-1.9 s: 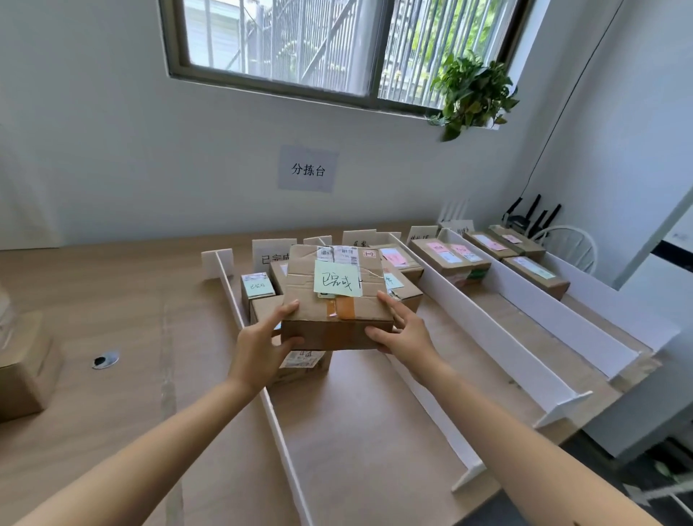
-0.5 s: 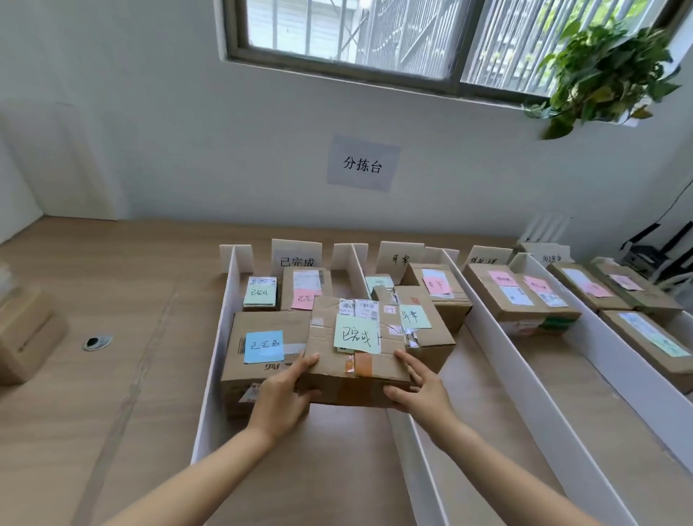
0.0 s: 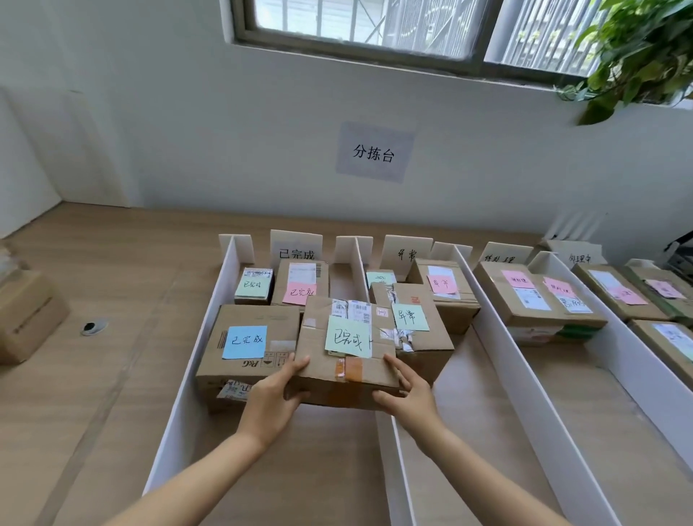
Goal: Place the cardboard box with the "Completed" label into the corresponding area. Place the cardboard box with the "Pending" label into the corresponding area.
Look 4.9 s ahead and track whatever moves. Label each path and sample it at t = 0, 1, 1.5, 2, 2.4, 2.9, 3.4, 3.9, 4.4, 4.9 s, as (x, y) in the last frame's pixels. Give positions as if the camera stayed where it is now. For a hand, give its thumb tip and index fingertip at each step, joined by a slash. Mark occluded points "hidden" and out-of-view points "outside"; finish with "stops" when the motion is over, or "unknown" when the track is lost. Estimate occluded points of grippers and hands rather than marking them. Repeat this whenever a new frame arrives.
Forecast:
cardboard box with orange tape and green Completed (已完成) note: (346, 352) (340, 352) (340, 358) (336, 369) stops
left hand: (305, 402)/(306, 358) (305, 401)/(303, 363) (308, 421)/(307, 380) (297, 435)/(301, 391) (295, 442)/(302, 404) (303, 442)/(310, 407) (256, 396)/(249, 350) (65, 453)/(33, 390) outside outside
right hand: (370, 397)/(381, 355) (369, 386)/(375, 350) (373, 387)/(373, 361) (369, 391)/(365, 373) (362, 457)/(355, 420) (356, 452)/(348, 415) (301, 383)/(307, 357) (156, 396)/(153, 354) outside outside

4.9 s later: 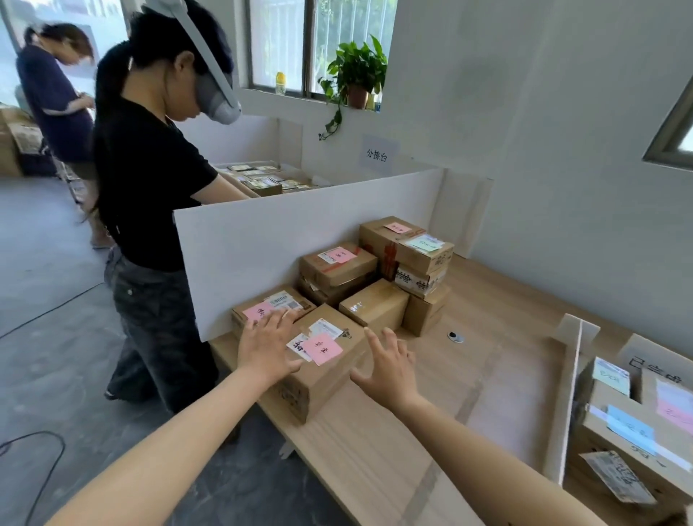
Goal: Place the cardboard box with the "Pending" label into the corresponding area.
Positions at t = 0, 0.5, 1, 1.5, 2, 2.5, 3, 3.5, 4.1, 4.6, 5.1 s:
small cardboard box with green Pending (待处理) note: (424, 253) (424, 253) (424, 253) (424, 253) (424, 253) (424, 253) (424, 251) (436, 251) (561, 321) outside outside
left hand: (307, 353)/(294, 301) (303, 319)/(291, 275) (329, 280)/(323, 243) (365, 272)/(361, 239) (388, 265)/(392, 237) (397, 255)/(401, 235) (404, 255)/(410, 237) (413, 256)/(419, 238) (519, 322)/(531, 298) outside outside
right hand: (350, 365)/(367, 324) (336, 313)/(360, 284) (357, 275)/(381, 257) (390, 279)/(417, 264) (415, 279)/(429, 271) (415, 258)/(430, 249) (412, 263)/(429, 250) (418, 265)/(438, 252) (529, 346)/(565, 325) outside unknown

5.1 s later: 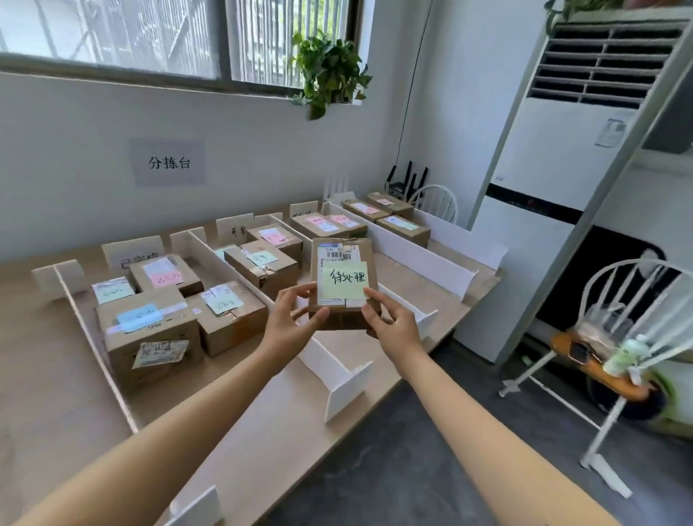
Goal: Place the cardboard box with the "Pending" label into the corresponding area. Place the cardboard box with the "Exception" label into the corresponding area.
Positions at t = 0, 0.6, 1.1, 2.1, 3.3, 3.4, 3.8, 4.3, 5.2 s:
small cardboard box with green Pending (待处理) note: (343, 282) (397, 239) (417, 231) (474, 223) (414, 222) (404, 225) (370, 245) (353, 279) (331, 282)
left hand: (331, 310)/(320, 286) (392, 252)/(385, 237) (422, 235)/(409, 225) (486, 226)/(477, 218) (434, 219)/(424, 212) (425, 221)/(415, 214) (393, 240)/(382, 234) (375, 270)/(365, 266) (350, 276)/(342, 280)
right hand: (361, 303)/(360, 287) (414, 250)/(413, 237) (434, 239)/(434, 229) (498, 226)/(496, 219) (439, 219)/(437, 213) (430, 220)/(428, 213) (401, 234)/(396, 229) (382, 268)/(376, 263) (363, 269)/(354, 264)

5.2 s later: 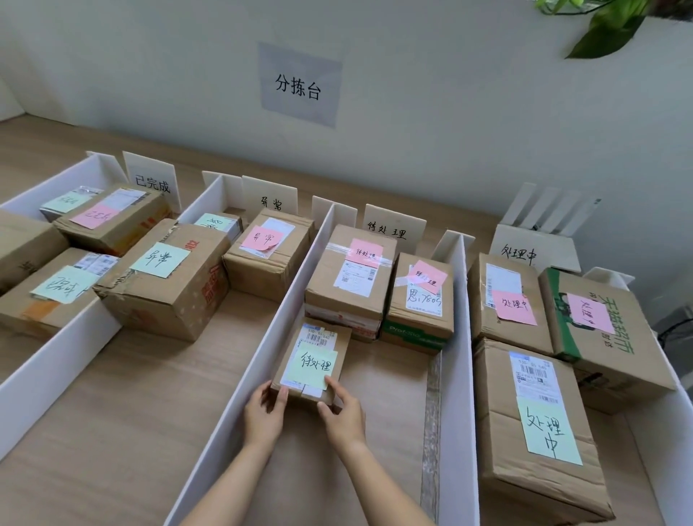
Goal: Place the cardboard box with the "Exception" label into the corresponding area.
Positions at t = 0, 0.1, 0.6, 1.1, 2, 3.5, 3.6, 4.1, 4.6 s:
small cardboard box with green Pending (待处理) note: (312, 363) (312, 360) (311, 351) (317, 348) (317, 348) hidden hidden hidden hidden
left hand: (284, 395)/(274, 385) (284, 398)/(275, 389) (289, 415)/(282, 397) outside unknown
right hand: (318, 408)/(324, 379) (319, 405)/(324, 376) (311, 382)/(314, 363) (151, 377)/(149, 345) unknown

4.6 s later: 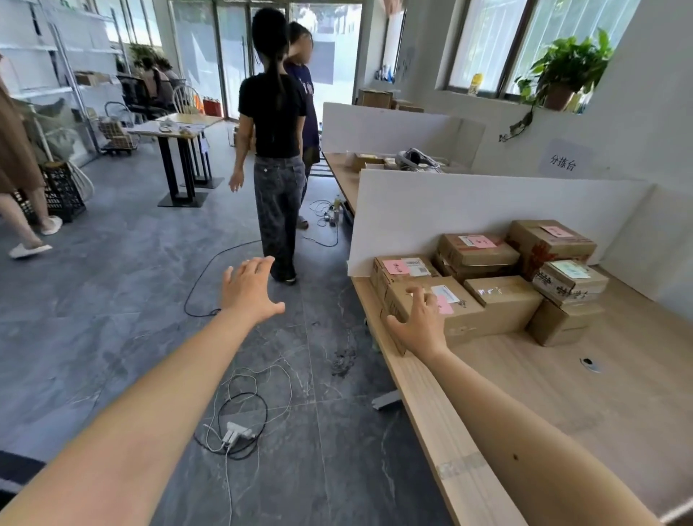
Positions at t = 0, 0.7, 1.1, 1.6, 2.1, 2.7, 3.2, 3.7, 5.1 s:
tall cardboard box with pink Exception (异常) note: (435, 311) (435, 311) (435, 311) (435, 311) (427, 312) (426, 305) (428, 315) (463, 354) outside
left hand: (285, 301)/(269, 254) (344, 270)/(341, 233) (381, 264)/(385, 227) (397, 288)/(412, 256) (396, 299)/(426, 278) (396, 293)/(427, 275) (391, 309)/(427, 290) (411, 344)/(459, 322) outside
right hand: (389, 316)/(405, 292) (404, 287)/(422, 272) (421, 274)/(437, 263) (445, 290)/(464, 283) (442, 304)/(459, 300) (411, 309)/(447, 310) (399, 315)/(444, 319) (427, 364)/(483, 360) outside

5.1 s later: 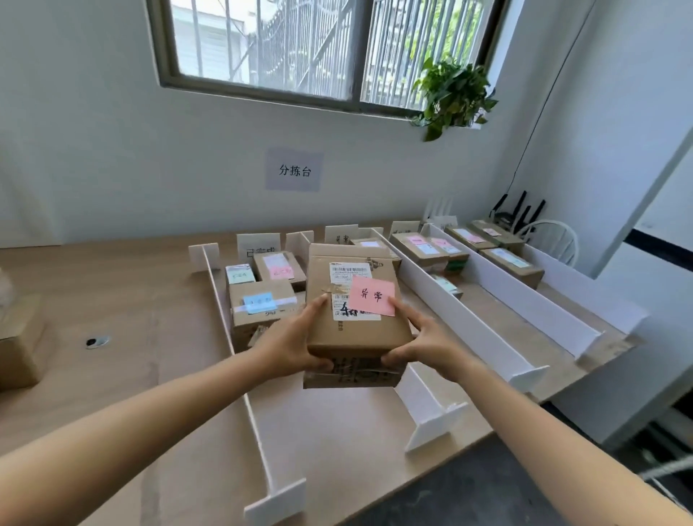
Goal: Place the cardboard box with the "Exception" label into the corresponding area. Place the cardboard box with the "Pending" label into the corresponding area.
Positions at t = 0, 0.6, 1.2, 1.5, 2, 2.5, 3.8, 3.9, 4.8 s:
tall cardboard box with pink Exception (异常) note: (354, 318) (396, 272) (464, 273) (485, 273) (468, 280) (447, 271) (424, 279) stops
left hand: (332, 365)/(325, 289) (375, 311)/(371, 253) (449, 306)/(439, 258) (472, 304)/(459, 263) (459, 305)/(442, 274) (438, 296)/(422, 269) (422, 308)/(407, 291) (420, 308)/(406, 292) (410, 294)/(399, 287)
right hand: (383, 363)/(384, 297) (419, 311)/(421, 262) (487, 303)/(479, 264) (510, 300)/(498, 265) (489, 303)/(475, 273) (468, 290)/(451, 265) (450, 293)/(432, 285) (447, 294)/(431, 285) (423, 284)/(421, 277)

